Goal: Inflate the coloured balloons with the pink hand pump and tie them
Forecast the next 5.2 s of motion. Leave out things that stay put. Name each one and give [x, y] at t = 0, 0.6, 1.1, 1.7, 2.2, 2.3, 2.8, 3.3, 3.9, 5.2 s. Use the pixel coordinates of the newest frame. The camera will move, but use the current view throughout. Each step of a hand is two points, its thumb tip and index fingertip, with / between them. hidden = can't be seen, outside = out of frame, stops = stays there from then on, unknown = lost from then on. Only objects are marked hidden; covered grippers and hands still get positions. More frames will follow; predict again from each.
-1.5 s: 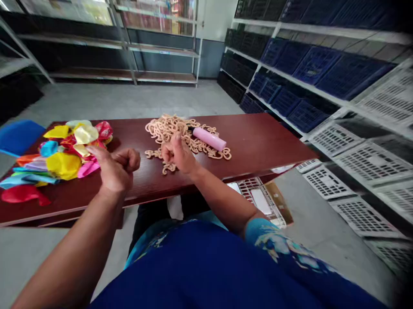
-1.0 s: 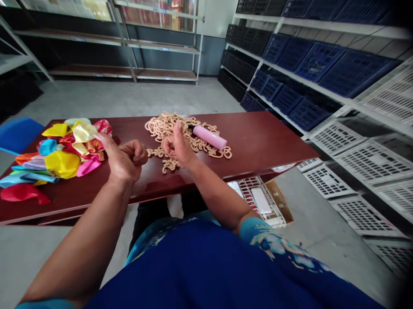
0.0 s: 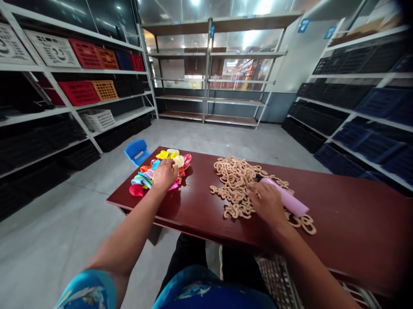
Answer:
pink hand pump: [284, 197] [277, 192] [278, 190] [327, 209] [267, 225] [267, 225] [262, 225] [256, 220] [258, 202] [253, 189]
pink-red Happy Birthday balloon: [187, 160] [187, 160] [198, 166] [218, 178] [207, 176] [203, 175] [199, 175] [207, 180] [211, 180] [181, 161]
left hand: [177, 166]/[174, 164] [177, 160]/[179, 153] [202, 170]/[199, 171] [212, 179]/[212, 177] [208, 173]/[209, 169] [204, 173]/[206, 168] [202, 173]/[203, 169] [215, 176]/[214, 171] [216, 163]/[226, 168] [192, 150]/[199, 162]
right hand: [250, 191]/[250, 188] [283, 204]/[289, 193] [281, 202]/[291, 192] [337, 224]/[342, 210] [285, 251]/[281, 225] [286, 252]/[283, 226] [280, 249]/[277, 223] [268, 240]/[268, 217] [271, 223]/[269, 202] [266, 204]/[263, 190]

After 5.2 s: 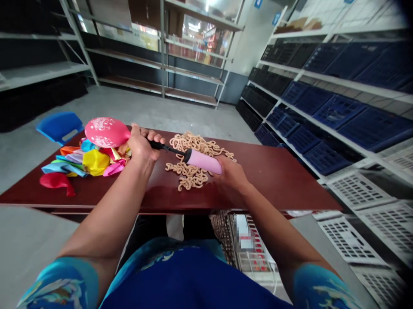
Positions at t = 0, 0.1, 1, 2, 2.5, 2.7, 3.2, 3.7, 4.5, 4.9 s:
pink hand pump: [200, 160] [205, 155] [201, 135] [181, 124] [182, 124] [183, 126] [193, 134] [207, 138] [199, 138] [201, 140]
pink-red Happy Birthday balloon: [107, 132] [105, 134] [110, 125] [108, 130] [111, 130] [113, 130] [126, 132] [118, 124] [112, 122] [113, 124]
pile of beige plastic clips: [192, 158] [192, 158] [192, 158] [187, 163] [185, 165] [187, 164] [192, 166] stops
left hand: [133, 121]/[144, 136] [128, 118]/[139, 132] [132, 111]/[141, 123] [126, 113]/[139, 122] [127, 113]/[140, 123] [130, 114]/[143, 124] [145, 120]/[155, 130] [141, 112]/[152, 125] [141, 111]/[152, 125] [145, 113]/[152, 126]
right hand: [214, 173]/[213, 161] [220, 165]/[218, 154] [216, 143]/[215, 135] unknown

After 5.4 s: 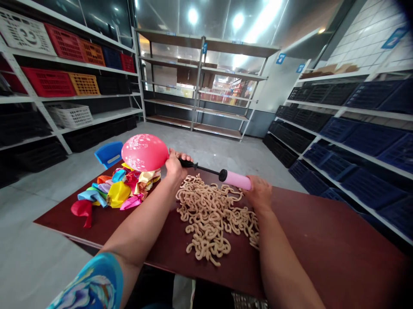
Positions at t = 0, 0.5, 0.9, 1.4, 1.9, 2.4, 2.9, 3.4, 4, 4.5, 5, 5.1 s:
pink hand pump: [235, 179] [222, 177] [236, 179] [221, 179] [234, 181] [220, 180] [229, 181] [228, 180] [219, 181] [227, 182] [226, 181] [232, 183]
pink-red Happy Birthday balloon: [145, 153] [157, 153] [145, 151] [155, 157] [143, 147] [150, 150] [145, 157] [146, 149] [153, 153] [146, 154] [146, 149] [143, 153]
left hand: [172, 146]/[179, 157] [185, 147]/[190, 160] [175, 146]/[180, 157] [186, 154]/[190, 165] [178, 151]/[178, 148] [189, 158]/[187, 160] [186, 159]/[183, 160] [185, 159]/[183, 160] [190, 162]/[188, 162] [185, 160]/[183, 161] stops
right hand: [245, 185]/[247, 178] [232, 186]/[235, 179] [244, 185]/[246, 179] [230, 188]/[233, 180] [244, 187]/[246, 181] [231, 189]/[234, 180] [240, 189]/[241, 182] [239, 188]/[240, 181] [231, 189]/[232, 181] [239, 190]/[240, 184] [239, 190]/[239, 182] [243, 190]/[243, 183]

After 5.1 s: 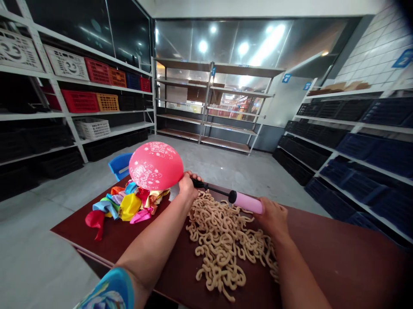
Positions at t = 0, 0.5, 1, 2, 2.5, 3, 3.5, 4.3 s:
pink hand pump: [245, 202] [229, 200] [244, 201] [274, 224] [279, 245] stops
pink-red Happy Birthday balloon: [156, 166] [165, 167] [156, 166] [172, 162] [220, 158] [244, 166] [277, 177] [249, 156]
left hand: [193, 174]/[190, 174] [201, 178]/[199, 179] [194, 175]/[191, 175] [206, 182]/[204, 181] [228, 195]/[226, 197] unknown
right hand: [256, 209]/[256, 202] [241, 210]/[242, 201] [255, 209]/[256, 202] [239, 211]/[237, 196] [239, 207]/[241, 195] unknown

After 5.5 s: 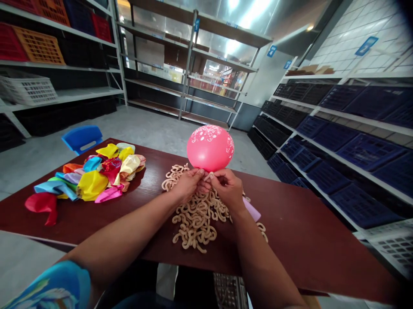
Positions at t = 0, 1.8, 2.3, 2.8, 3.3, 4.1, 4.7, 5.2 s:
pink-red Happy Birthday balloon: [210, 149] [217, 137] [205, 148] [201, 152] [203, 146] [203, 140] [206, 138] [200, 147]
single beige plastic clip: [210, 176] [196, 169] [195, 169] [198, 172] [201, 173] [200, 170] [207, 174] [212, 178]
left hand: [206, 170]/[208, 176] [199, 168]/[197, 172] [196, 167]/[195, 176] [199, 171]/[199, 180] [202, 172]/[201, 179] [202, 170]/[202, 178] [208, 174]/[208, 180] [214, 188]/[218, 180]

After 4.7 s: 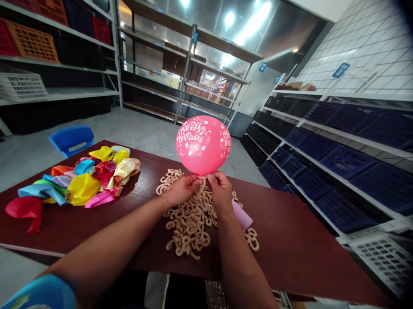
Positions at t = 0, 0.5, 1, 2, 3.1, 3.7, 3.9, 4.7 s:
pink hand pump: [239, 214] [239, 214] [239, 214] [239, 214] [239, 214] [227, 205] [227, 203] [202, 201]
pink-red Happy Birthday balloon: [203, 145] [196, 153] [203, 149] [208, 165] hidden hidden hidden hidden
pale gold balloon: [125, 168] [125, 168] [125, 168] [125, 166] [188, 171] [160, 165] [157, 165] [154, 163]
left hand: [204, 180]/[204, 185] [209, 193]/[213, 186] [205, 168]/[207, 173] [130, 166]/[122, 167] [180, 166]/[193, 170] [170, 164]/[172, 157] [165, 163]/[167, 155] [172, 169]/[171, 156]
right hand: [210, 176]/[210, 177] [216, 175]/[214, 177] [212, 177]/[211, 173] [205, 179]/[203, 174] [195, 183]/[194, 177] [219, 197]/[226, 192] [226, 207]/[231, 198] [208, 213]/[209, 195]

